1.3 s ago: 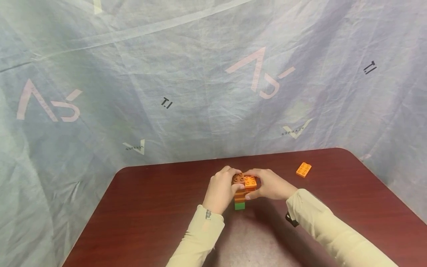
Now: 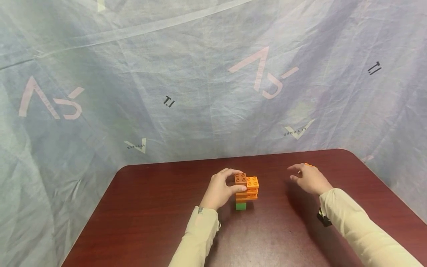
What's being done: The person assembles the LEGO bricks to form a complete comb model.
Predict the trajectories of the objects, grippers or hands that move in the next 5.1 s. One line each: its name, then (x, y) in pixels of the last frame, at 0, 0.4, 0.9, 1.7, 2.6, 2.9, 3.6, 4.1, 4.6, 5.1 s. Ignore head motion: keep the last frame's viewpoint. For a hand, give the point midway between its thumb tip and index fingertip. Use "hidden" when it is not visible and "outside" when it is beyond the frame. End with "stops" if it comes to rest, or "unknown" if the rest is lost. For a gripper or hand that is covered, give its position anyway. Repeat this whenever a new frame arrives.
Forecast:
flat orange LEGO brick: (306, 165) (306, 165) (302, 174) (306, 179) (278, 170) (268, 170) (249, 173) stops
right hand: (290, 175) (302, 173) (305, 172) (305, 181) (273, 170) (260, 170) (242, 175) (241, 178) stops

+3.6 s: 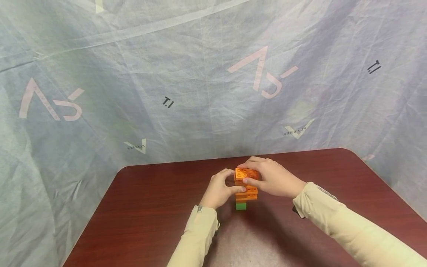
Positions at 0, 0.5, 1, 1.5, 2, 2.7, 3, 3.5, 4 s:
flat orange LEGO brick: (247, 174) (245, 175) (245, 176) (244, 175) (246, 176) (245, 170) (245, 165) stops
orange, brown and green LEGO comb assembly: (246, 192) (246, 192) (246, 192) (246, 192) (246, 192) (246, 186) (246, 181) stops
left hand: (244, 182) (244, 182) (244, 182) (244, 183) (244, 183) (244, 175) (243, 169) stops
right hand: (241, 175) (241, 178) (241, 180) (240, 179) (240, 179) (241, 172) (241, 167) stops

